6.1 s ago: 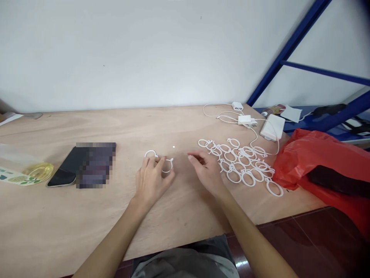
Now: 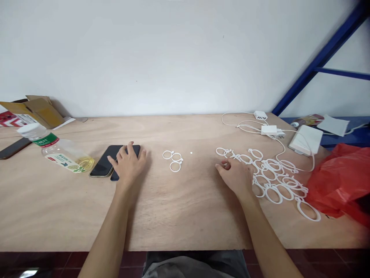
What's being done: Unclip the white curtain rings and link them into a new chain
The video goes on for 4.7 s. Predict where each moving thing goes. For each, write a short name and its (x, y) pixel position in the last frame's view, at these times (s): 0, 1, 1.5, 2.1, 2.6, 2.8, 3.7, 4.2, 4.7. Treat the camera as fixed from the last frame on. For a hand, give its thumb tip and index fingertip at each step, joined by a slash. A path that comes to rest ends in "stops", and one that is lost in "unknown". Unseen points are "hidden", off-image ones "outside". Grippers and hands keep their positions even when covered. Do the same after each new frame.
white curtain ring: hidden hidden (203, 166) (204, 169) (199, 168) (195, 169) (198, 164) (200, 161) (200, 161)
white curtain ring: (236, 159) (236, 159) (236, 159) (236, 159) (236, 159) (230, 159) (202, 158) (208, 166) (211, 167)
left hand: (144, 150)/(133, 143) (154, 151)/(148, 142) (206, 174)/(201, 160) (204, 176)/(206, 163) (199, 174)/(201, 165) (192, 174)/(196, 164) (205, 164)/(200, 155) (207, 173)/(204, 160) (208, 174)/(208, 162)
right hand: (218, 164)/(221, 165) (224, 163)/(221, 162) (207, 161)/(206, 159) (203, 165)/(201, 165) (210, 160)/(208, 162) (227, 162)/(227, 155) (204, 165)/(203, 157) (208, 158)/(202, 163) (208, 158)/(203, 165)

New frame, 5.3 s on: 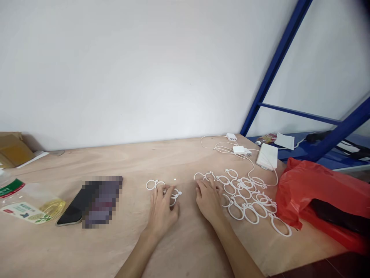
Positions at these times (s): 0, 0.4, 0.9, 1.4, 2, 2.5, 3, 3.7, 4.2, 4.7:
white curtain ring: (173, 195) (175, 186) stops
white curtain ring: (199, 177) (187, 183) (178, 188) (185, 196) (180, 198) (175, 196) hidden hidden hidden hidden
white curtain ring: (209, 178) (209, 178) (209, 178) (209, 178) (209, 178) (194, 182) (175, 188) (184, 198) (175, 196) (177, 196)
white curtain ring: (224, 180) (224, 180) (224, 180) (224, 180) (224, 180) (224, 180) (224, 180) (224, 180) (214, 180) (205, 180)
left hand: (174, 201)/(176, 187) (169, 190)/(171, 186) (181, 193)/(180, 183) (190, 202)/(190, 188) (186, 203)/(186, 192) (177, 199)/(180, 189) (182, 191)/(184, 184) (189, 202)/(192, 197) (177, 199)/(178, 184) (181, 199)/(182, 187)
right hand: (200, 187)/(194, 181) (192, 189)/(185, 188) (184, 191)/(181, 188) (183, 189)/(182, 192) (190, 185)/(188, 185) (200, 188)/(193, 183) (182, 193)/(180, 188) (185, 190)/(183, 198) (208, 184)/(211, 176) (204, 182)/(202, 176)

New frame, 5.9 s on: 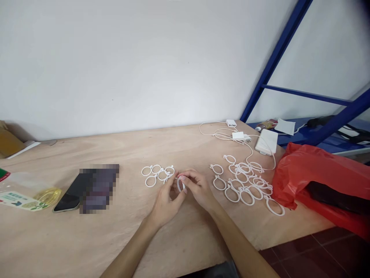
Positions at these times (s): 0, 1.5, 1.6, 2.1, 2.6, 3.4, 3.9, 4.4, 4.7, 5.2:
white curtain ring: (217, 169) (207, 172) (204, 171) (181, 181) (183, 184) (179, 188) (174, 180) hidden hidden hidden
white curtain ring: (220, 184) (220, 184) (220, 184) (220, 184) (220, 184) (220, 184) (216, 198) (186, 181) (182, 181) (183, 186)
left hand: (184, 188)/(184, 176) (175, 187)/(179, 176) (178, 187)/(180, 176) (184, 186)/(180, 172) (184, 187)/(186, 181) (179, 192)/(183, 180) (171, 186)/(176, 176) (186, 186)/(186, 179) (183, 186)/(183, 175) (184, 191)/(185, 188)
right hand: (181, 176)/(177, 179) (208, 172)/(204, 168) (204, 170)/(199, 168) (184, 176)/(184, 173) (183, 175)/(181, 179) (206, 165)/(204, 163) (216, 187)/(217, 184) (189, 177)/(185, 175) (182, 177)/(179, 174) (183, 177)/(183, 183)

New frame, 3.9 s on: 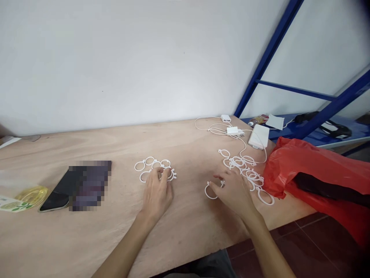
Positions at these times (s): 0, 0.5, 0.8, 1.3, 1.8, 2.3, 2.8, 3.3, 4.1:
white curtain ring: (212, 191) (182, 175) (178, 175) (180, 180) (179, 182) (169, 176) hidden hidden hidden
white curtain ring: (227, 190) (227, 190) (227, 190) (227, 190) (227, 190) (224, 188) (181, 175) (183, 179) (186, 184)
left hand: (167, 181)/(172, 170) (182, 181)/(182, 174) (179, 180)/(179, 169) (180, 185)/(181, 182) (179, 187)/(181, 175) (171, 179)/(172, 167) (183, 184)/(180, 170) (187, 186)/(183, 175) (190, 190)/(187, 178)
right hand: (211, 180)/(212, 177) (185, 171)/(181, 170) (179, 171)/(175, 168) (179, 171)/(179, 177) (189, 166)/(187, 168) (220, 189)/(220, 194) (183, 180)/(181, 185) (189, 175)/(186, 181) (191, 174)/(188, 175)

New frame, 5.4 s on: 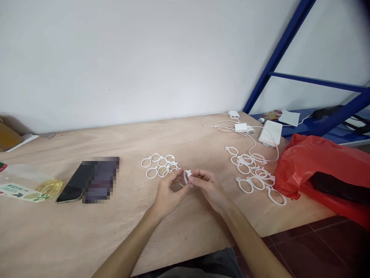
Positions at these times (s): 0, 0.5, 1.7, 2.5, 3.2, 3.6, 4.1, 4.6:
white curtain ring: (246, 186) (246, 186) (233, 179) (191, 180) (192, 182) (187, 181) (185, 173) hidden
white curtain ring: (257, 183) (257, 183) (257, 183) (257, 183) (257, 183) (257, 183) (261, 185) (217, 180)
left hand: (191, 182)/(188, 170) (194, 187)/(196, 183) (179, 178)/(181, 164) (195, 189)/(194, 179) (196, 189)/(195, 180) (187, 186)/(184, 172) (183, 182)/(185, 180) (186, 182)/(187, 170)
right hand: (189, 177)/(191, 180) (191, 176)/(189, 179) (228, 181)/(226, 184) (191, 173)/(188, 175) (192, 173)/(189, 179) (214, 167)/(211, 165) (253, 182)/(252, 180) (217, 181)/(215, 183)

